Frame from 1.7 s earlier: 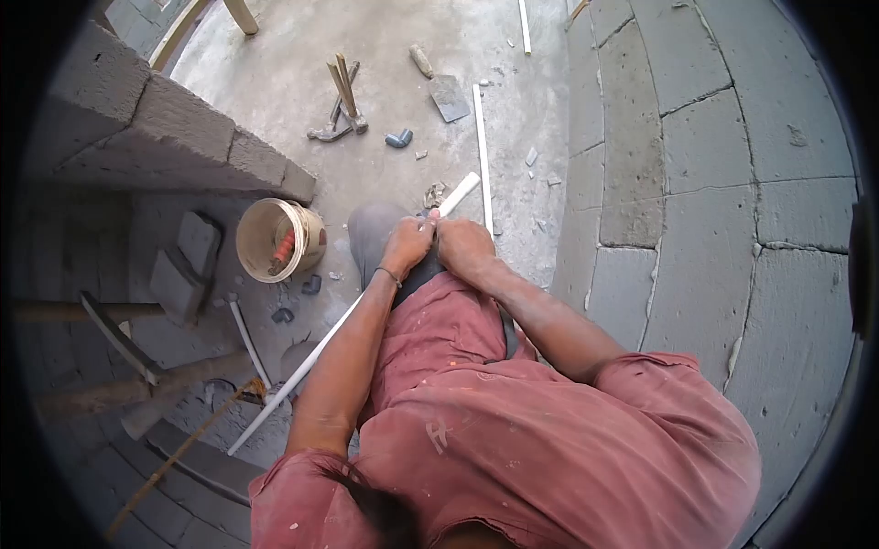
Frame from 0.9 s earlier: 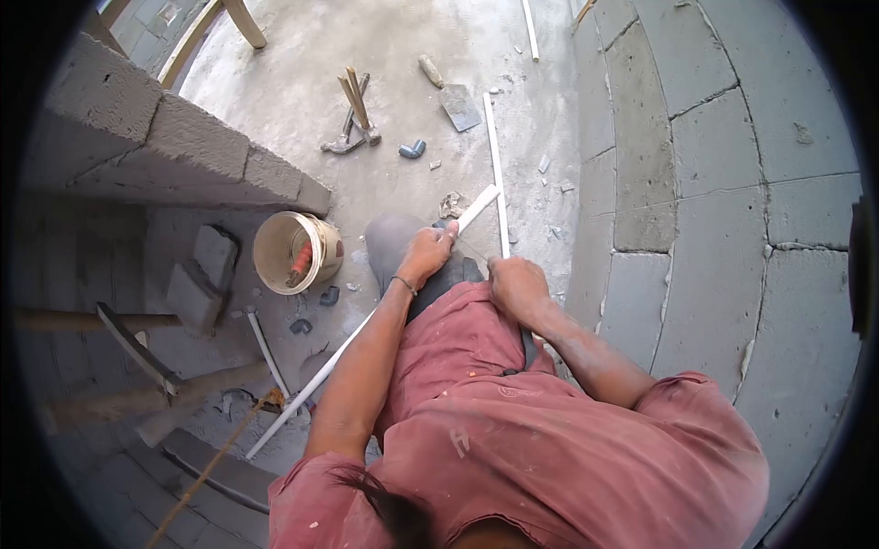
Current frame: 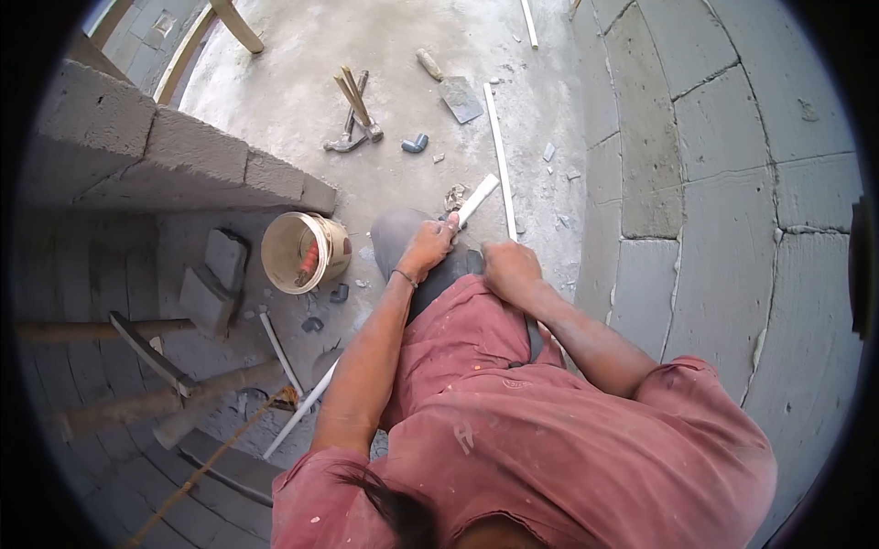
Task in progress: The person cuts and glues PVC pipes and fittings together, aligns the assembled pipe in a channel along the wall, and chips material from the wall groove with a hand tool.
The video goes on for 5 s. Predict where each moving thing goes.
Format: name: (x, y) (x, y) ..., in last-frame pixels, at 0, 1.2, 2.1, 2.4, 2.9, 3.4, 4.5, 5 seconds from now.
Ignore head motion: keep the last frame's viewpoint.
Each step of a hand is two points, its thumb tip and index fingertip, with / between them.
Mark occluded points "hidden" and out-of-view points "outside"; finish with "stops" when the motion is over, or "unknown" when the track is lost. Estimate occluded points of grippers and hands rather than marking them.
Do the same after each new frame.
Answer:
long white PVC pipe: (334, 371) (359, 338) (367, 327) (363, 331) (353, 344) (352, 342) (315, 392) (343, 358)
hacksaw blade: hidden (470, 241) (473, 245) hidden hidden hidden (452, 232) (455, 230)
right hand: (491, 261)/(491, 261) (496, 266)/(500, 266) (489, 263)/(494, 266) (474, 251)/(476, 251) (489, 259)/(490, 262) (497, 271)/(497, 271) (461, 241)/(467, 246) (470, 248)/(473, 250)

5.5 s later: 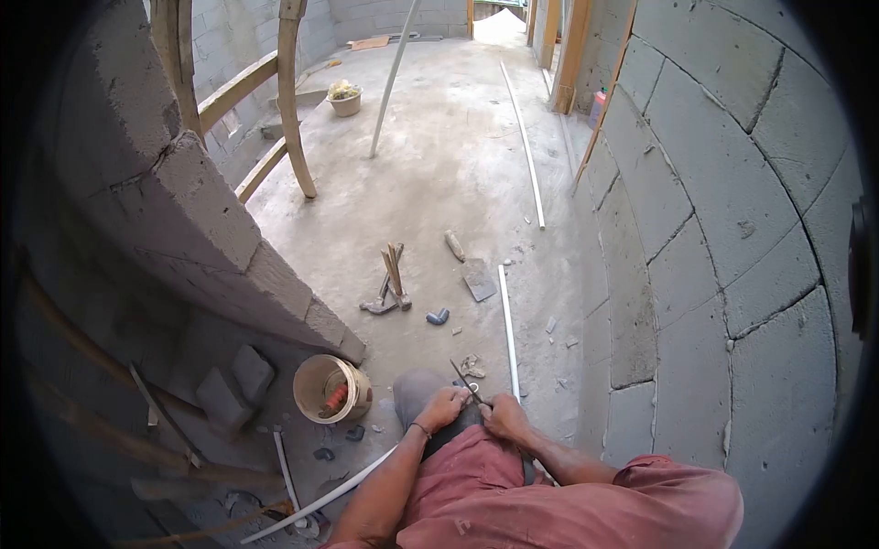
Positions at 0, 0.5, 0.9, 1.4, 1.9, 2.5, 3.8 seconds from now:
long white PVC pipe: (360, 478) (369, 468) (345, 488) (415, 445) (445, 417) (455, 422) (446, 422)
hacksaw blade: (466, 383) (456, 373) (460, 375) (483, 348) (493, 281) (448, 327) (366, 330)
left hand: (466, 390)/(462, 402) (463, 391)/(459, 402) (464, 390)/(458, 405) (461, 395)/(462, 396) (458, 322)/(477, 338) (459, 348)/(456, 350) (434, 350)/(430, 344)
right hand: (481, 405)/(485, 410) (472, 397)/(472, 401) (475, 402)/(477, 406) (493, 385)/(491, 391) (517, 322)/(513, 313) (472, 339)/(474, 327) (444, 349)/(447, 324)

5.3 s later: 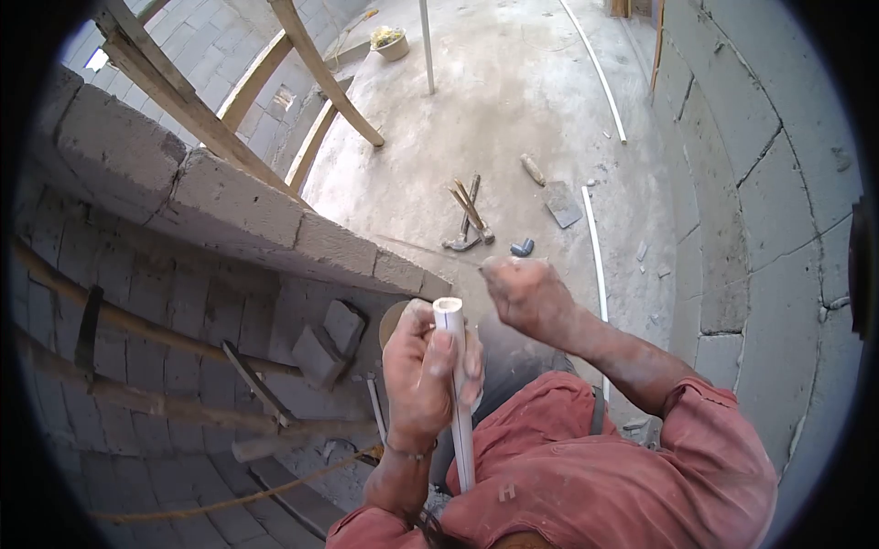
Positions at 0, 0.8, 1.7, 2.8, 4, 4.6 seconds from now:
long white PVC pipe: (459, 398) (443, 397) (450, 395) (465, 415) (460, 418) (432, 434)
hacksaw blade: (433, 253) (427, 246) (419, 269) (590, 349) stops
left hand: (441, 319)/(453, 305) (398, 309)/(450, 313) (424, 326)/(457, 319) (500, 296)/(514, 312) (430, 410)/(474, 421) (391, 437)/(436, 445)
right hand: (499, 283)/(500, 269) (493, 290)/(497, 280) (480, 291)/(477, 278) (480, 253)/(462, 246) (421, 270)/(447, 284) (404, 299)/(399, 303)

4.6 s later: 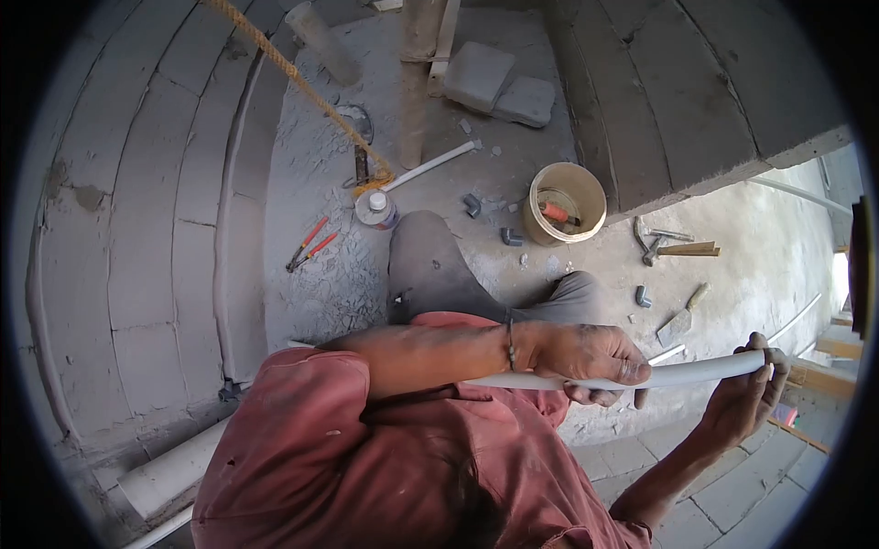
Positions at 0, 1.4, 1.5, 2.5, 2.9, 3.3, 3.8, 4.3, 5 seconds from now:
long white PVC pipe: (618, 380) (667, 370) (672, 371) (663, 372) (653, 370) (657, 374) (653, 373) (649, 390) (642, 352)
left hand: (654, 373)/(632, 409) (661, 386)/(640, 381) (661, 386)/(641, 392) (668, 390)/(638, 383) (666, 364)/(654, 352) (646, 351)/(642, 406) (655, 360)/(647, 394) (647, 362)/(663, 417) (659, 362)/(655, 345)
right hand: (768, 370)/(761, 355) (768, 362)/(764, 346) (770, 366)/(768, 350) (752, 370)/(755, 356) (735, 351)/(733, 337) (732, 353)/(733, 343) (733, 358)/(732, 347) (739, 373)/(731, 361) (718, 306)/(705, 338)

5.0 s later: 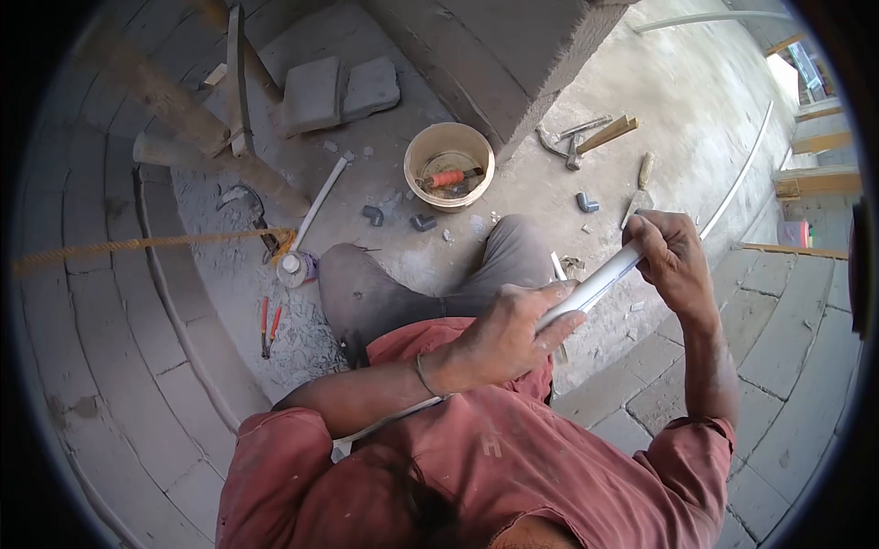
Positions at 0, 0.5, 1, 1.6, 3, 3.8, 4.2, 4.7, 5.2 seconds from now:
long white PVC pipe: (556, 313) (489, 315) (459, 232) (291, 217) (412, 258) (430, 250) (450, 247) (456, 259) (456, 271)
gray PVC elbow fitting: (423, 222) (423, 222) (415, 219) hidden hidden hidden (611, 265) (616, 274) (613, 282)
metal can of PVC cement: (297, 269) (297, 269) (297, 269) (282, 271) (482, 240) (503, 245) stops
white can cap with applicator brush: (291, 264) (291, 264) (291, 264) hidden (483, 231) (508, 228) (582, 232) (581, 230) (581, 240)
left hand: (582, 317)/(574, 294) (535, 298)/(563, 270) (437, 264)/(451, 213) (280, 270)/(292, 201) (415, 271)/(429, 215) (449, 248)/(456, 208) (463, 245)/(468, 235) (466, 248)/(471, 251) (480, 277)/(465, 242)
right hand: (634, 214)/(638, 256) (527, 240)/(511, 211) (414, 227)/(409, 212) (281, 277)/(272, 255) (492, 247)/(480, 220) (516, 244)/(516, 221) (594, 254)/(608, 221) (595, 258)/(617, 217) (596, 270)/(611, 229)

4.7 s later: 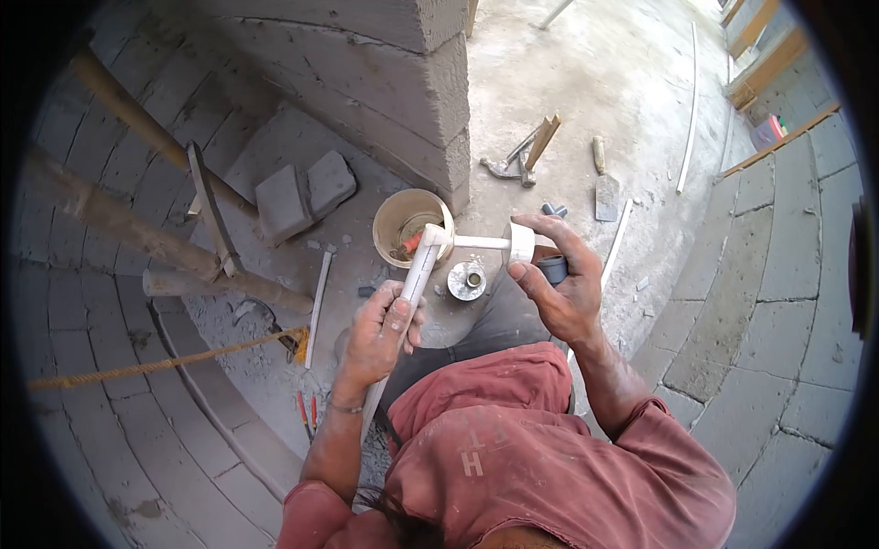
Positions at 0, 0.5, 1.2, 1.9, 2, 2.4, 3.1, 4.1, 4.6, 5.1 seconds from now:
long white PVC pipe: (405, 309) (403, 319) (403, 330) (394, 325) (392, 328) (391, 328) (388, 312) (396, 302) (403, 323) (400, 324)
white can cap with applicator brush: (514, 244) (525, 274) (552, 275) (514, 257) (515, 260) (509, 250) (499, 263) (516, 268) (526, 302) (518, 304)
left hand: (406, 298)/(419, 299) (418, 317)/(409, 293) (411, 321)/(419, 305) (401, 319)/(412, 286) (401, 310)/(410, 291) (387, 309)/(414, 286) (388, 292)/(412, 280) (405, 291)/(413, 274) (408, 306)/(421, 288) (406, 314)/(418, 293)
right hand: (511, 266)/(521, 223) (515, 276)/(521, 235) (522, 273)/(527, 229) (513, 267)/(520, 223) (515, 269)/(521, 226) (511, 265)/(514, 223) (507, 271)/(511, 244) (535, 277)/(541, 247) (520, 272)/(534, 228) (523, 273)/(532, 232)

